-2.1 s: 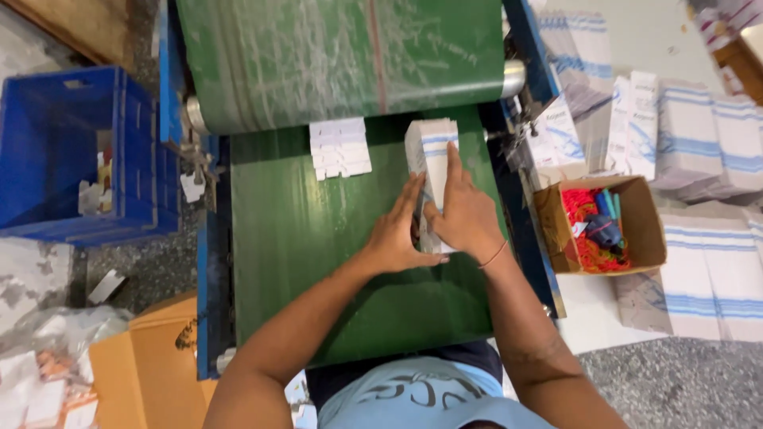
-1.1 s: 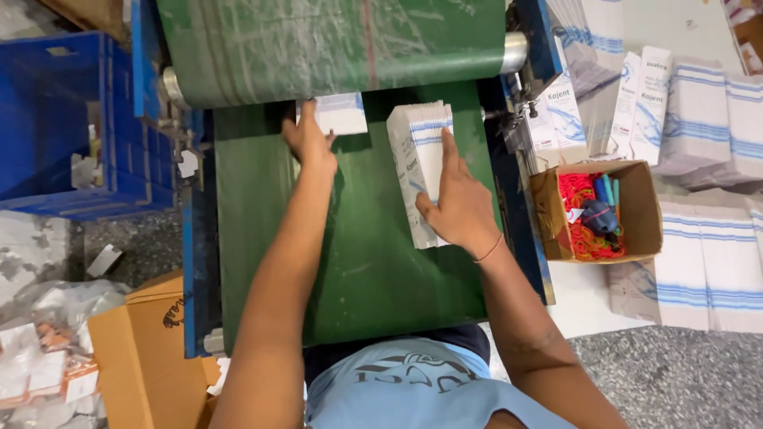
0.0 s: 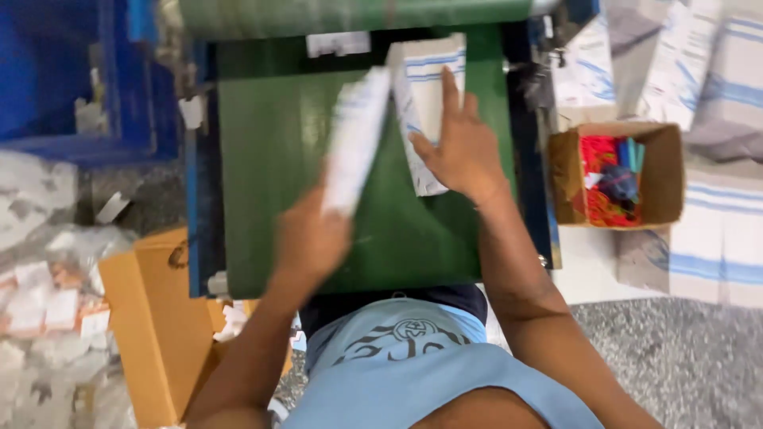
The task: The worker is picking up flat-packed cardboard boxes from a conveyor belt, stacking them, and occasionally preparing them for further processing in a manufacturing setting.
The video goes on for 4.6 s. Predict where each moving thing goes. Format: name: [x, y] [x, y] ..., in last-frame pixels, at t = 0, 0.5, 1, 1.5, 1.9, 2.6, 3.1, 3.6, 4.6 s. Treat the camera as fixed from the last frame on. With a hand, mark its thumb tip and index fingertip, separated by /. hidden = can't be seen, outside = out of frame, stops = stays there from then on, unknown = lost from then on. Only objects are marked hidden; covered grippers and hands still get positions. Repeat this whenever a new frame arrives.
thick stack of blue-striped flat cartons: [427, 110] [409, 101] [423, 104] [419, 114] [418, 116] [415, 125] [421, 132] [411, 128] [417, 112]
small bunch of white flat cartons: [339, 44] [339, 44] [339, 44] [339, 44] [339, 44] [313, 49] [303, 74] [379, 141] hidden
left hand: [338, 212]/[325, 160] [409, 193]/[395, 95] [441, 207]/[403, 99] [430, 206]/[403, 107] [309, 116]/[305, 110] [308, 45]/[289, 35] [300, 84]/[292, 68] [388, 221]/[377, 156] [446, 207]/[425, 112]
right hand: [415, 145]/[455, 71] [411, 188]/[420, 98] [411, 143]/[456, 59] [416, 139]/[454, 65] [416, 139]/[458, 65] [414, 147]/[454, 73] [418, 152]/[462, 80] [400, 193]/[439, 105] [407, 150]/[454, 63]

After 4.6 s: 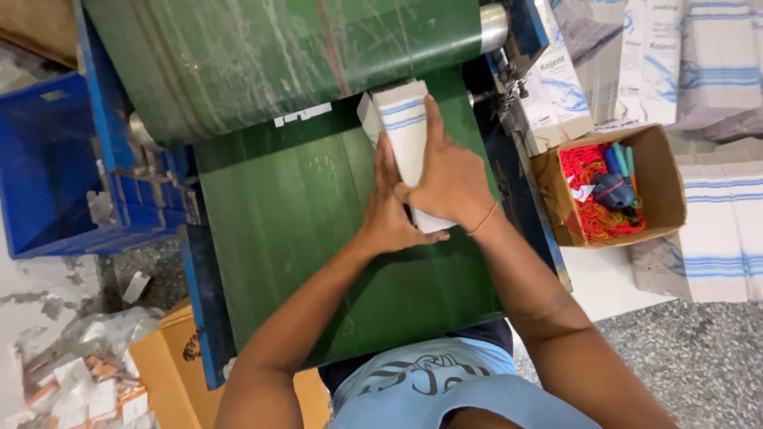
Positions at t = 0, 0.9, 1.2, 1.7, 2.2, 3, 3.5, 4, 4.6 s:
thick stack of blue-striped flat cartons: [405, 149] [405, 160] [410, 165] [396, 173] [397, 181] [413, 174] [410, 183] [399, 140] [408, 145]
small bunch of white flat cartons: [303, 114] [303, 114] [303, 114] [308, 102] [317, 113] [304, 203] hidden hidden hidden
left hand: [447, 237]/[413, 149] [441, 251]/[381, 152] [414, 236]/[371, 150] [336, 112]/[285, 93] [315, 100]/[306, 107] [283, 235]/[272, 210] [420, 267]/[392, 171] [422, 236]/[376, 142] [294, 92]/[297, 96]
right hand: [399, 189]/[438, 98] [405, 194]/[439, 110] [409, 198]/[443, 113] [395, 204]/[429, 120] [399, 212]/[430, 129] [417, 212]/[451, 128] [423, 274]/[417, 186] [393, 178]/[438, 77] [401, 173]/[444, 85]

